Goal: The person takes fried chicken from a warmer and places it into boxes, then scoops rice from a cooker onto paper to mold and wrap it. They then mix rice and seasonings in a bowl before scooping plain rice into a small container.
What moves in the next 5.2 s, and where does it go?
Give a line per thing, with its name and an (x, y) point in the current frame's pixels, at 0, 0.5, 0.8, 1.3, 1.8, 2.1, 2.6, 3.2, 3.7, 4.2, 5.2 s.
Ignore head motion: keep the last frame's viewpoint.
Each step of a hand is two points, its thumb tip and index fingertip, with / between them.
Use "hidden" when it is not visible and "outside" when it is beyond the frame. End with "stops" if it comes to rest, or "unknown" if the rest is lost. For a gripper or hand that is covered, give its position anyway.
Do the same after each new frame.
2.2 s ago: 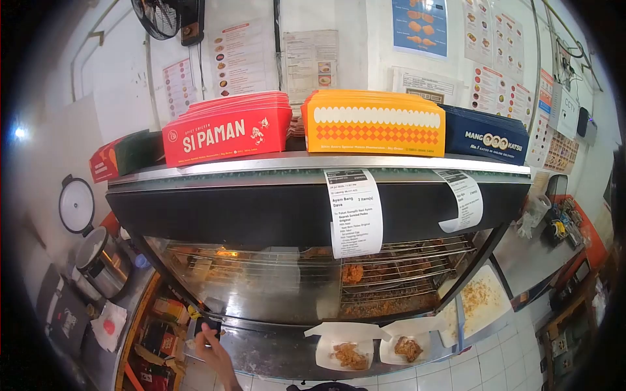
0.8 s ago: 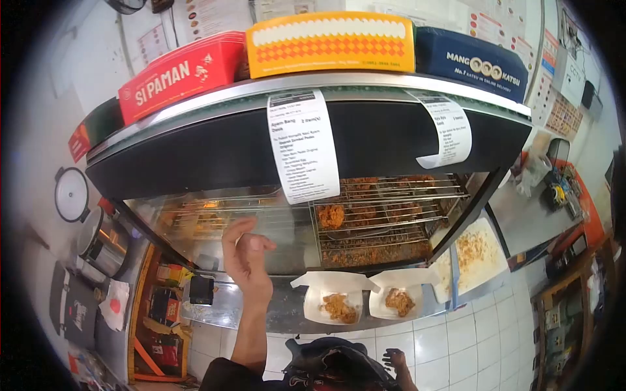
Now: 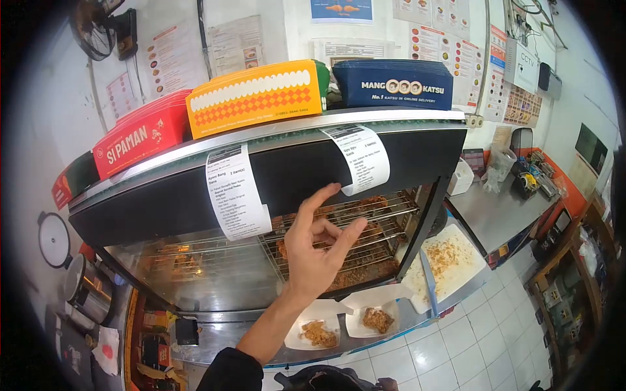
small red plastic cup: (108, 350) (108, 350) (108, 350) (108, 350) (108, 350) (108, 350) (108, 350) (107, 349) (111, 390) stops
blue plastic rice scoop: hidden hidden (121, 278) (121, 278) (121, 278) (121, 278) (121, 278) (121, 278) (121, 278) (123, 277) (133, 262)
white wrapping paper sheet: hidden hidden hidden hidden (111, 350) (111, 350) (111, 350) (111, 350) (111, 350) (113, 348) (106, 297)
left hand: (359, 225)/(336, 191) (340, 227)/(336, 217) (277, 260)/(255, 256) (249, 260)/(211, 241) (199, 357)/(202, 355) (156, 385)/(153, 383) (114, 370)/(111, 372) (109, 349)/(100, 347) (108, 383)/(104, 390) (110, 337)/(111, 337) (98, 310)/(101, 309)
right hand: (378, 377)/(376, 377) (380, 378)/(378, 378) (379, 376)/(378, 376) (377, 373)/(376, 373) (356, 381)/(357, 382) outside/(302, 389) (147, 357)/(149, 353) (113, 317)/(114, 314) (125, 291)/(120, 280) (130, 284)/(127, 274) (140, 276)/(143, 271)

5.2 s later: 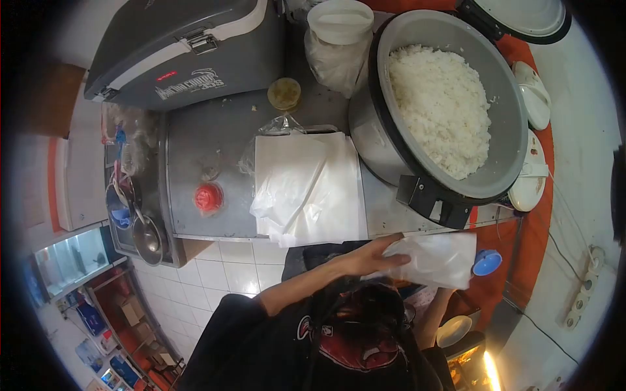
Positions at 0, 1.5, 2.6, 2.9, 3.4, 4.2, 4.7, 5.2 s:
blue plastic rice scoop: (485, 263) (371, 199) (480, 262) (512, 281) (569, 177) (498, 81) (561, 193) (544, 146)
white wrapping paper sheet: (433, 259) (329, 201) (328, 195) stops
left hand: (401, 257)/(406, 242) (327, 234)/(324, 215) (305, 210)/(303, 179) (314, 216)/(302, 185) (321, 221)/(312, 204) (342, 202)/(337, 200) (547, 213)/(557, 185) (445, 235)/(449, 227)
right hand: (463, 261)/(469, 262) (336, 234)/(344, 226) (458, 258)/(463, 258) (491, 263)/(493, 261) (555, 198)/(543, 190) (515, 108)/(505, 102) (547, 224)/(521, 202) (547, 174)/(546, 151)

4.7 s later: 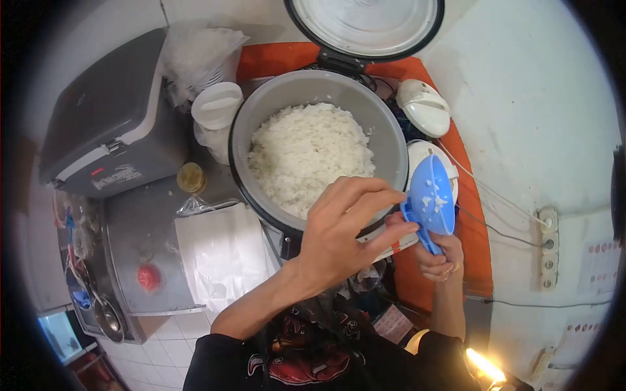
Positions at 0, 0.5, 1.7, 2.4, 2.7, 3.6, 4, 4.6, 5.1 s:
blue plastic rice scoop: (430, 197) (402, 160) (318, 207) (319, 206) (317, 206) (316, 207) (316, 207) (315, 206) (320, 204)
left hand: (401, 227)/(395, 199) (318, 275)/(311, 268) (309, 148)/(304, 145) (309, 151)/(303, 147) (314, 149)/(309, 146) (307, 158)/(303, 155) (313, 156)/(308, 150) (304, 157)/(301, 154) (337, 122)/(329, 119)
right hand: (432, 231)/(395, 221) (420, 184)/(417, 162) (354, 204)/(339, 172) (351, 203)/(341, 174) (363, 208)/(342, 173) (361, 205)/(344, 173) (352, 206)/(340, 173) (350, 206)/(339, 173) (363, 206)/(351, 178)

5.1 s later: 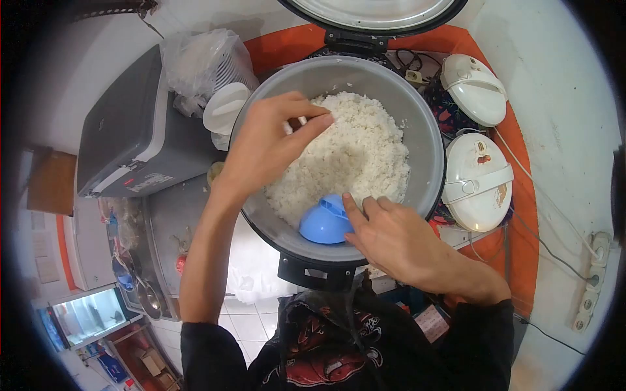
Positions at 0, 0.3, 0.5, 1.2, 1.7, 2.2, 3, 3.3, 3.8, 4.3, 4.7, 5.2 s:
blue plastic rice scoop: (328, 220) (329, 214) (329, 214) (329, 214) (329, 214) (329, 214) (329, 214) (329, 214) (329, 214) (325, 194) (334, 206) (323, 184)
left hand: (328, 132)/(322, 126) (386, 316)/(394, 303) (420, 330)/(441, 313) (400, 334)/(417, 323) (283, 314)/(283, 306) (257, 306)/(258, 300) (248, 291)/(240, 284) (216, 290)/(216, 288) (223, 319)/(229, 328) (215, 291)/(197, 288) (314, 290)/(267, 265) (308, 281)/(257, 259)
right hand: (369, 232)/(357, 197) (432, 245)/(433, 214) (518, 263)/(519, 240) (347, 155)/(350, 146) (335, 156)/(336, 148) (331, 157)/(336, 149) (437, 305)/(451, 293) (440, 294)/(449, 287) (468, 254)/(469, 256) (335, 191)/(340, 170) (343, 197)/(343, 184) (344, 178)/(345, 150)

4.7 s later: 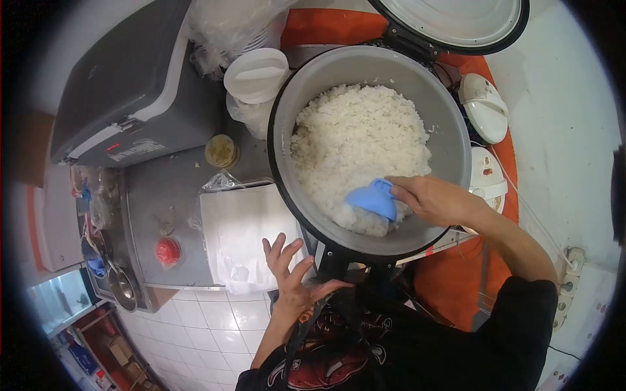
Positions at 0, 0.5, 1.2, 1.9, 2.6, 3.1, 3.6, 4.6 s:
blue plastic rice scoop: (374, 198) (379, 175) (366, 218) (428, 190) (240, 248) (240, 250) (232, 252) (302, 262)
molded portion of white rice: hidden hidden hidden (432, 179) hidden hidden hidden (252, 236)
left hand: (347, 284)/(309, 259) (343, 275)/(299, 252) (344, 274)/(303, 247) (230, 283)/(203, 275) (225, 270)/(205, 250) unknown
right hand: (394, 191)/(386, 178) (411, 173)/(407, 146) (392, 209)/(387, 202) (448, 197)/(431, 204) (253, 257)/(256, 234) (252, 253)/(252, 231) (244, 256)/(246, 234) (299, 278)/(306, 259)

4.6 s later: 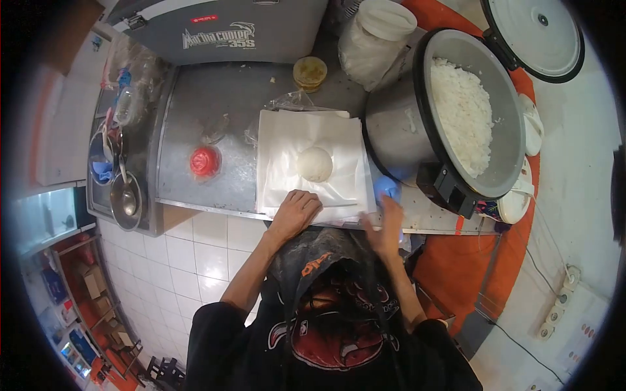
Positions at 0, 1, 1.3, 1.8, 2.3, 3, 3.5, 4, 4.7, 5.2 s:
white wrapping paper sheet: (311, 164) (310, 167) (308, 164) (306, 172) (312, 179) (312, 177) (315, 173) (312, 169) (307, 168) (306, 177)
left hand: (319, 211)/(319, 204) (315, 200)/(318, 182) (321, 202)/(323, 179) (314, 203)/(317, 183) (311, 190)/(311, 168) (287, 197)/(293, 180) (296, 171)/(291, 162) (289, 183)/(286, 179) (283, 177)/(284, 175) (275, 207)/(273, 199)
right hand: (366, 214)/(381, 194) (338, 172)/(348, 170) (326, 143)/(329, 133) (316, 165)/(318, 160) (316, 191)/(316, 186) (337, 199)/(332, 179) (332, 173)/(334, 158) (330, 177)/(331, 172) (290, 169)/(316, 164) (305, 173)/(290, 172)

